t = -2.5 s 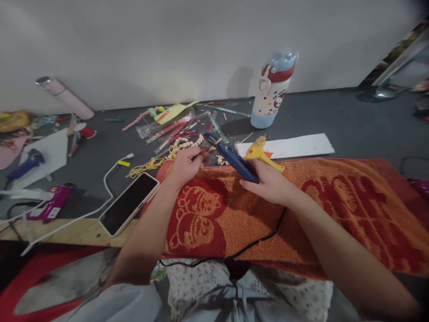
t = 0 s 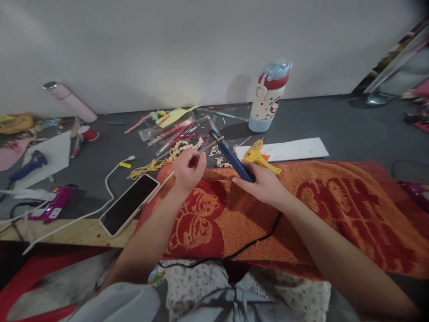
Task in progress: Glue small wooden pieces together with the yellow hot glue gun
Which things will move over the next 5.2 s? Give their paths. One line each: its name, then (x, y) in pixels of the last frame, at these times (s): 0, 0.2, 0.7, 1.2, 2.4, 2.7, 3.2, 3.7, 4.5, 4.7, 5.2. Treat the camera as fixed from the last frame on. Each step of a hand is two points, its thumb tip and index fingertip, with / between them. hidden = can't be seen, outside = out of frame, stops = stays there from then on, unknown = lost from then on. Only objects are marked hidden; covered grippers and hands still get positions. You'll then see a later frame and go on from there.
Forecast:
blue hand cutter: (231, 157) (228, 157) (225, 161) (224, 163) (227, 161) (234, 156) (225, 169) (224, 174) (219, 165) (231, 152) (237, 150)
short thin wooden stick: (212, 145) (211, 142) (208, 146) (205, 148) (214, 137) (216, 134) (200, 152) (202, 147) (204, 140) (216, 136) (219, 132)
left hand: (206, 153)/(201, 163) (239, 170)/(232, 169) (243, 182)/(235, 167) (243, 182)/(234, 168) (236, 171)/(233, 164) (217, 158)/(214, 156) (206, 157)/(207, 155) (204, 161)/(205, 158) (194, 142)/(196, 144) (191, 141)/(195, 142) (207, 152)/(203, 155)
right hand: (232, 178)/(240, 176) (230, 180)/(234, 179) (231, 185)/(230, 165) (231, 188)/(229, 171) unknown

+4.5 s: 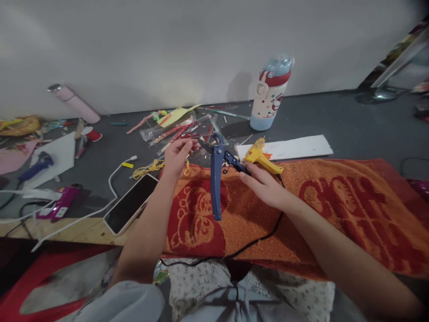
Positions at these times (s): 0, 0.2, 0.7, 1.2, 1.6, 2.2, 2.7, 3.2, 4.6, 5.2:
blue hand cutter: (220, 165) (232, 151) (238, 149) (229, 154) (229, 158) (232, 161) (228, 170) (228, 172) (229, 165) (228, 164)
short thin wooden stick: (204, 139) (217, 135) (220, 131) (216, 136) (213, 143) (207, 148) hidden hidden (208, 151) (207, 152)
left hand: (195, 142)/(197, 143) (192, 140)/(196, 141) (207, 151)/(204, 155) (223, 159)/(226, 172) (233, 169)/(228, 175) (227, 160)/(219, 170) (208, 155)/(209, 156) (207, 159)/(206, 157) (209, 156)/(209, 157) (212, 154)/(207, 162)
right hand: (238, 172)/(236, 174) (247, 161)/(245, 167) (250, 158)/(251, 165) (245, 163)/(244, 168) (239, 167)/(238, 169) (233, 190)/(233, 170) (236, 198)/(230, 172) (237, 202)/(227, 172) (237, 194)/(233, 167) (236, 193)/(233, 168)

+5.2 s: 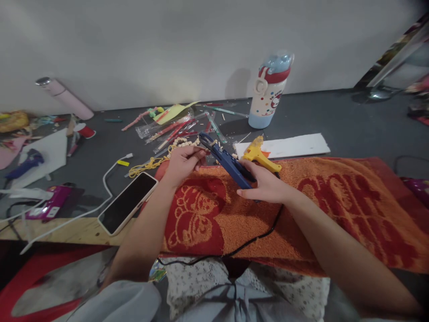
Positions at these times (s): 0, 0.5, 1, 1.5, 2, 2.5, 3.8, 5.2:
blue hand cutter: (227, 162) (226, 163) (226, 166) (226, 162) (226, 156) (224, 157) (231, 154) (226, 160)
short thin wooden stick: (205, 149) (204, 150) (203, 152) (203, 148) (207, 140) (206, 142) (210, 140) (202, 148)
left hand: (210, 152)/(205, 160) (204, 153)/(205, 161) (208, 154)/(203, 163) (205, 150)/(204, 157) (236, 171)/(236, 163) (236, 171)/(233, 161) (211, 148)/(204, 150) (202, 152)/(206, 156)
right hand: (235, 191)/(231, 166) (233, 190)/(231, 169) (232, 190)/(229, 170) (231, 187)/(229, 170) (228, 184)/(225, 164) (227, 186)/(223, 165) (237, 178)/(237, 171) (238, 185)/(237, 173)

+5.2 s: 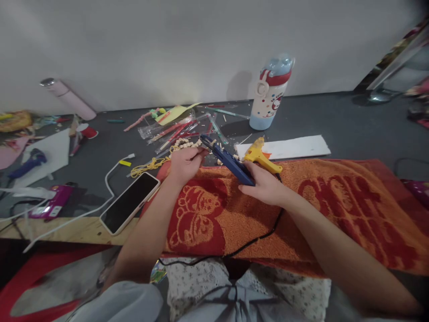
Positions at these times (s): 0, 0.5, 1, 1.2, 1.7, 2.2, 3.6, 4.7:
left hand: (204, 153)/(208, 157) (207, 152)/(210, 157) (206, 152)/(209, 157) (206, 152)/(208, 158) (206, 152)/(209, 159) (206, 152)/(206, 160) (237, 169)/(226, 172) (235, 165)/(232, 162)
right hand: (240, 186)/(239, 174) (241, 186)/(237, 172) (240, 184)/(240, 177) (241, 184)/(241, 178) (238, 183)/(237, 176) (232, 183)/(234, 174) (234, 174)/(235, 172) (230, 178)/(228, 168)

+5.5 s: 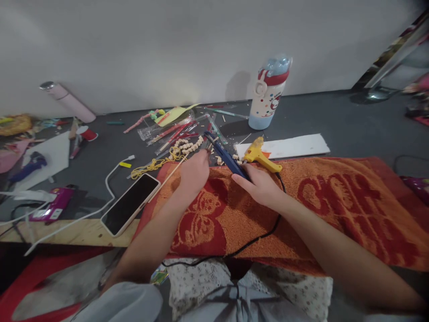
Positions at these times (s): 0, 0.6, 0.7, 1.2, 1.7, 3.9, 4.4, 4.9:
blue hand cutter: (228, 159) (229, 158) (229, 158) (231, 156) (227, 162) hidden hidden (234, 148)
short thin wooden stick: (209, 147) (210, 148) (210, 148) (188, 143) (202, 152) (214, 170) stops
left hand: (205, 157)/(209, 161) (211, 150)/(214, 160) (215, 148)/(216, 158) (192, 141)/(193, 145) (207, 151)/(207, 146) (209, 170)/(211, 171) stops
right hand: (231, 175)/(233, 172) (234, 173)/(232, 170) (234, 173)/(232, 171) (234, 174)/(241, 171) (230, 181)/(243, 165) unknown

